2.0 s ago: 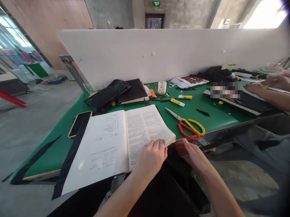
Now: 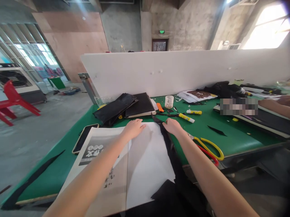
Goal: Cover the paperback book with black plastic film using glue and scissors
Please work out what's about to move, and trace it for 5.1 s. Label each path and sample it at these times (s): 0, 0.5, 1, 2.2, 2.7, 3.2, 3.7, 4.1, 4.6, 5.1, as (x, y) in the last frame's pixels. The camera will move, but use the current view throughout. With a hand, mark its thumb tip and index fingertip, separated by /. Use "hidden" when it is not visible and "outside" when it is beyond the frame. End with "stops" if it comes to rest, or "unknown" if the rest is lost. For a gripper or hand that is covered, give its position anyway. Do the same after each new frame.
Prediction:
paperback book: (128, 162) (129, 151) (129, 148) hidden (132, 158) (130, 163) stops
black plastic film: (177, 169) (173, 161) (169, 161) (174, 157) (180, 168) (179, 172) (174, 166) (172, 162) (178, 168) (177, 165)
left hand: (145, 124)/(143, 122) (139, 113)/(137, 119) (137, 109)/(135, 115) unknown
right hand: (164, 123)/(166, 123) (159, 115)/(160, 121) (159, 116)/(159, 120) (183, 156)/(190, 169) (198, 164)/(197, 166) (191, 179)/(176, 177) (176, 170)/(174, 176) (176, 170)/(172, 175) (197, 171)/(190, 174) (175, 162)/(166, 165)

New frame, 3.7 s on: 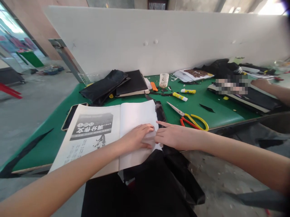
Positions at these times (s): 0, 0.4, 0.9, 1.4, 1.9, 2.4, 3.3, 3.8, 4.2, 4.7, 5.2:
left hand: (152, 148)/(157, 131) (152, 148)/(155, 134) (157, 154)/(159, 152) (150, 141)/(153, 137) (146, 144)/(150, 129) (146, 144)/(149, 130) (146, 143)/(149, 131) (147, 143)/(150, 134) (157, 156)/(150, 157) (155, 154)/(153, 157) (156, 154)/(154, 156)
right hand: (164, 140)/(162, 145) (164, 140)/(160, 145) (183, 139)/(176, 142) (164, 134)/(155, 137) (159, 138)/(161, 139) (166, 147)/(163, 146) (167, 149)/(166, 149) (167, 146)/(163, 148) (165, 150)/(164, 150) (167, 150)/(166, 152) (169, 149)/(168, 153)

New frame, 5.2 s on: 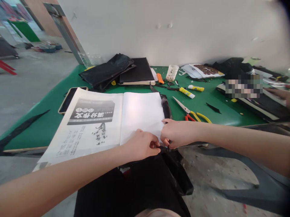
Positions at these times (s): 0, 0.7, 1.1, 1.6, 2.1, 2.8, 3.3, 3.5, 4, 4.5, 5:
left hand: (159, 150)/(157, 151) (158, 142)/(156, 145) (153, 137)/(156, 141) (153, 137)/(156, 142) (154, 137)/(156, 142) (153, 137)/(155, 142) (152, 138)/(154, 142) (152, 137)/(155, 142) (152, 138)/(154, 142) (152, 138)/(155, 143) (146, 148)/(147, 145)
right hand: (173, 145)/(172, 149) (176, 145)/(174, 147) (180, 148)/(178, 148) (179, 147)/(176, 147) (181, 148)/(178, 148) (183, 150)/(178, 147) (180, 144)/(178, 147) (182, 144)/(179, 147) (180, 142)/(177, 147) (175, 144)/(173, 145) (180, 128)/(174, 123)

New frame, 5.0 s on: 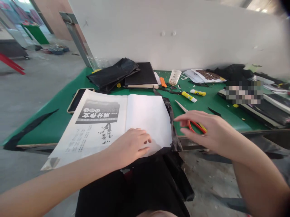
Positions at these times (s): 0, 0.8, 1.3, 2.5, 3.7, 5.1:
paperback book: (126, 128) (128, 129) (128, 128) (130, 128) (131, 128) (133, 127)
left hand: (150, 148)/(151, 146) (131, 156)/(143, 144) (126, 156)/(129, 141) (131, 149)/(143, 132) (140, 149)/(153, 136) (163, 150)/(167, 137)
right hand: (184, 130)/(178, 125) (184, 146)/(188, 157) (180, 148)/(183, 159) (184, 154)/(185, 164) (181, 140)/(181, 150) (187, 142)/(190, 153)

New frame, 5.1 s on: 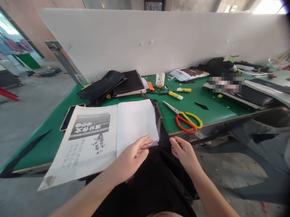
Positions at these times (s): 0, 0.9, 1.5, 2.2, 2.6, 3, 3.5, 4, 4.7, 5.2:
black plastic film: (164, 137) (161, 134) (157, 128) (155, 129) (154, 128) (155, 129) (162, 134) stops
left hand: (147, 150)/(152, 137) (165, 141)/(162, 137) (160, 133)/(159, 133) (159, 137)/(161, 133) (159, 138)/(159, 135) (159, 138)/(158, 136) (143, 151)/(144, 141) (130, 167)/(142, 161) (135, 150)/(139, 148) (134, 149)/(134, 157)
right hand: (171, 139)/(176, 149) (168, 140)/(166, 144) (164, 141)/(160, 130) (161, 142)/(158, 133) (162, 141)/(158, 137) (162, 141)/(159, 136) (170, 141)/(168, 136) (170, 146)/(169, 140) (170, 146)/(170, 143) (171, 148)/(172, 146)

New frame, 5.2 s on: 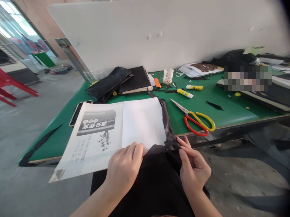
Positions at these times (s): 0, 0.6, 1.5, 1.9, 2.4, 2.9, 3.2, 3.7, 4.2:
left hand: (139, 151)/(139, 160) (137, 148)/(140, 152) (146, 147)/(146, 156) (143, 148)/(147, 155) (143, 148)/(148, 155) (148, 143)/(149, 151) (146, 144)/(149, 150) (148, 145)/(149, 154) (144, 147)/(150, 153)
right hand: (180, 153)/(181, 150) (180, 152)/(181, 150) (181, 149)/(182, 150) (185, 148)/(185, 144) (185, 146)/(183, 145) (184, 147)/(185, 147) (185, 146)/(185, 146) (185, 135)/(184, 146) (175, 138)/(184, 147)

